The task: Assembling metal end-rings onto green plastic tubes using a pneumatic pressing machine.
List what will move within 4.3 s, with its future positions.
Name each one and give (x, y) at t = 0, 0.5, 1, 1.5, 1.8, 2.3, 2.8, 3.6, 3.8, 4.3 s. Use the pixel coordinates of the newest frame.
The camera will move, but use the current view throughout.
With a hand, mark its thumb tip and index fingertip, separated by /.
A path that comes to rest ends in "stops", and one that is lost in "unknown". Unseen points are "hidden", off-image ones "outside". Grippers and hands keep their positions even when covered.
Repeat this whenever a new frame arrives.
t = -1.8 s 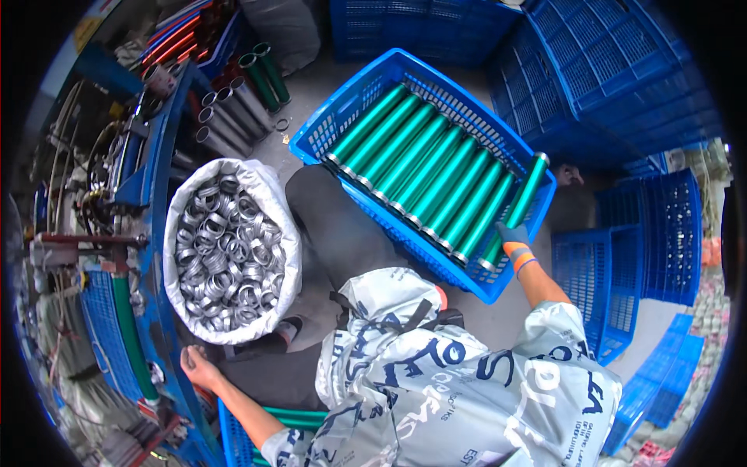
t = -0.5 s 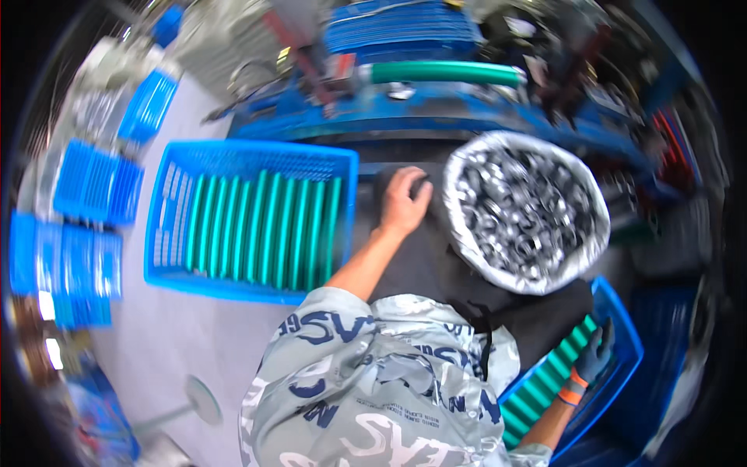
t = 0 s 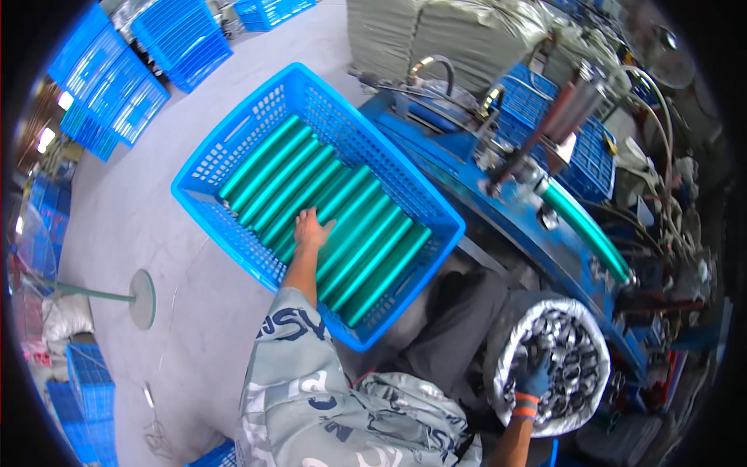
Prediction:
green tube: hidden (340, 216) (406, 253) (543, 361) (526, 370) (518, 360) (523, 335) (511, 343) stops
metal end-ring: hidden hidden (533, 385) (571, 401) (562, 402) (565, 391) (515, 236) (474, 295) (472, 298) (465, 289)
metal end-ring: hidden hidden hidden hidden hidden hidden (563, 365) (558, 392) (568, 394) (558, 392)
left hand: (336, 223)/(314, 207) (349, 232)/(324, 207) (405, 283)/(383, 252) (522, 367)/(547, 349) (503, 369)/(532, 357) (501, 364)/(530, 349) (525, 335)/(529, 314) (501, 324)/(508, 318) (500, 327)/(506, 322) (503, 331)/(509, 323)
right hand: (523, 362)/(551, 350) (528, 363)/(553, 351) (523, 385)/(525, 385) (582, 418)/(577, 384) (553, 414)/(576, 386) (556, 401)/(577, 375) (554, 369)/(562, 365) (561, 403)/(570, 382) (565, 411)/(569, 386) (550, 406)/(568, 379)

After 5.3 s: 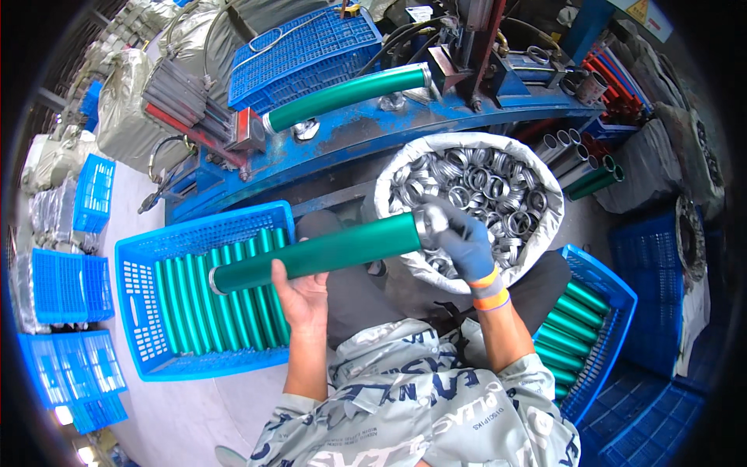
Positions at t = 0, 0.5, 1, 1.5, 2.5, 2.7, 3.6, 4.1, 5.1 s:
green tube with metal ends: (347, 93) (347, 93) (347, 93) (347, 93) (340, 87) (401, 15) (619, 212) (600, 317) hidden
green tube: (315, 256) (315, 254) (314, 263) (317, 260) (296, 214) (333, 197) (358, 94) stops
metal end-ring: (214, 281) (224, 279) (199, 285) (203, 283) (206, 260) (230, 221) (279, 120) stops
metal end-ring: (430, 225) (451, 228) (424, 238) (430, 235) (383, 167) (433, 174) (439, 75) stops
left hand: (271, 265)/(290, 245) (266, 266)/(286, 248) (269, 271)/(286, 251) (281, 267)/(295, 247) (266, 230)/(281, 218) (312, 201)/(320, 192) (325, 110)/(329, 115) (295, 204)/(288, 197) (300, 247)/(287, 246)
right hand: (437, 237)/(426, 200) (489, 222)/(430, 211) (430, 258)/(425, 212) (427, 253)/(424, 211) (395, 91)/(388, 60) (448, 97)/(456, 58) (585, 279)/(568, 252) (581, 318)/(578, 322) (582, 229)/(583, 215)

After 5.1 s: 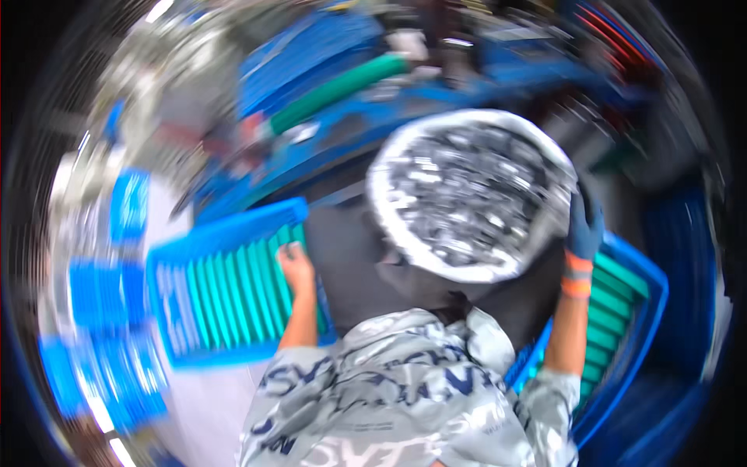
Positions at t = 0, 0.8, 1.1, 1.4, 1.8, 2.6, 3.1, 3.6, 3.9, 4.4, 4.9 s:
green tube: hidden (268, 266) (288, 222) (344, 250) (346, 266) (261, 231) (326, 251) (315, 254) (305, 253) (308, 252) (304, 240)
metal end-ring: hidden hidden (439, 209) (440, 231) (432, 244) (216, 165) (225, 274) (207, 282) (197, 283) (201, 282) (220, 280)
metal end-ring: hidden hidden hidden hidden hidden (430, 209) (442, 223) (424, 223) (408, 220) (403, 222) (368, 202)
left hand: (295, 247)/(284, 246) (285, 280)/(267, 277) (289, 257)/(271, 236) (312, 276)/(310, 240) (309, 290)/(315, 252) (291, 284)/(280, 248) (286, 260)/(304, 248) (291, 262)/(293, 246) (275, 262)/(277, 244) (274, 263)/(279, 244) (264, 255)/(281, 237)
right hand: (576, 196)/(576, 180) (444, 220)/(450, 209) (476, 209)/(458, 201) (445, 252)/(449, 211) (439, 276)/(448, 202) (434, 224)/(436, 203) (445, 237)/(436, 210) (425, 241)/(423, 208) (412, 240)/(411, 197) (410, 246)/(415, 200) (399, 240)/(396, 172)

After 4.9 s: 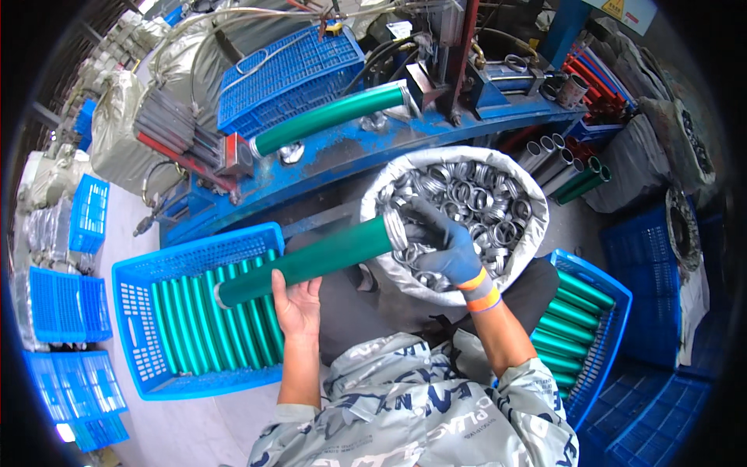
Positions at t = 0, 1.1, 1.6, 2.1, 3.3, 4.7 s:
green tube: (329, 114) (583, 74) (625, 195) (624, 249) hidden hidden
green tube: (309, 262) (327, 127) (326, 117) (330, 112) stops
metal end-ring: (254, 148) hidden (685, 93) (685, 167) hidden hidden
metal end-ring: (405, 92) hidden (517, 293) (543, 321) hidden hidden
metal end-ring: (219, 295) (226, 155) (244, 148) stops
metal end-ring: (396, 230) (424, 98) (407, 91) stops
left hand: (273, 273)/(289, 257) (322, 125)/(322, 128) (324, 109)/(327, 120) (323, 161)/(323, 160) (310, 228)/(303, 221) (272, 290)/(252, 278)
right hand: (417, 266)/(414, 205) (522, 165)/(529, 135) (574, 276)/(565, 227) (590, 298)/(591, 280) (587, 298)/(594, 299) (445, 261)/(451, 224)

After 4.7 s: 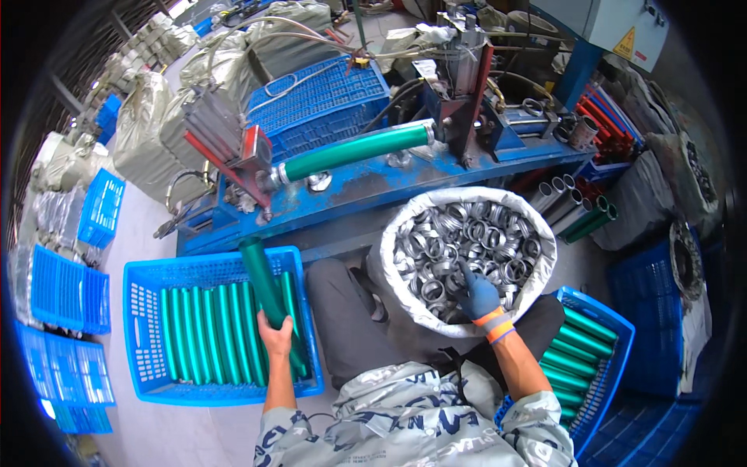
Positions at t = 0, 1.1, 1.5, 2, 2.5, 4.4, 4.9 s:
green tube: (271, 304) (354, 312) (357, 317) (356, 321) (330, 279) (342, 310) (338, 310)
metal end-ring: hidden hidden (451, 292) (441, 299) (346, 202) (249, 310) (235, 318)
metal end-ring: hidden hidden hidden hidden (430, 295) (449, 299) (435, 296)
left hand: (292, 317)/(272, 305) (364, 328)/(359, 293) (347, 333)/(352, 303) (343, 336)/(353, 305) (349, 318)/(334, 285) (305, 306)/(321, 298) (309, 309)/(318, 297)
right hand: (458, 296)/(464, 262) (492, 287)/(480, 274) (469, 299)/(452, 281) (443, 320)/(440, 282) (434, 307)/(433, 285) (448, 291)/(437, 271) (435, 314)/(434, 275)

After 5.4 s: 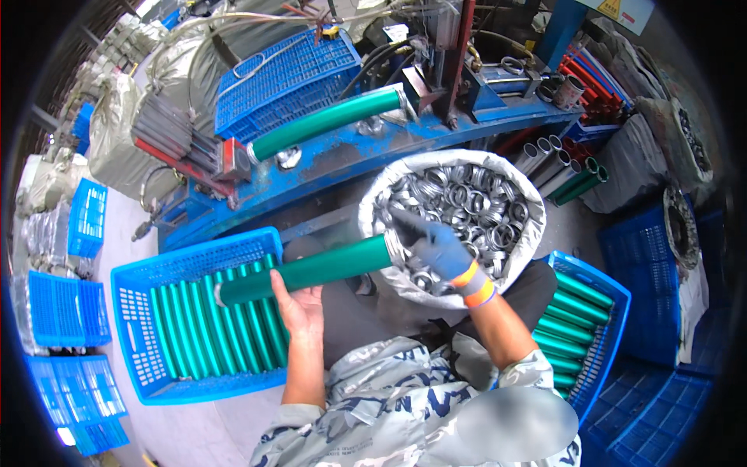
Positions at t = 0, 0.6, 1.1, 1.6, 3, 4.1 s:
green tube: (326, 119) (329, 113) (430, 109) (487, 179) (599, 350) hidden
green tube: (306, 272) (275, 232) (266, 203) (314, 194) (348, 113) (348, 113)
metal end-ring: (251, 153) (256, 143) (400, 16) (492, 87) (654, 338) hidden
metal end-ring: (219, 295) (207, 278) (212, 258) (218, 238) hidden hidden
metal end-ring: (394, 248) (349, 194) (269, 156) (400, 167) hidden hidden
left hand: (272, 275)/(287, 263) (246, 251)/(263, 240) (247, 239)/(270, 222) (288, 203)/(300, 198) (312, 217)/(304, 211) (337, 224)/(328, 217)
right hand: (404, 239)/(395, 209) (365, 115)/(362, 91) (440, 186)/(448, 156) (475, 240)/(482, 217) (566, 353)/(577, 344) (540, 243)/(540, 228)

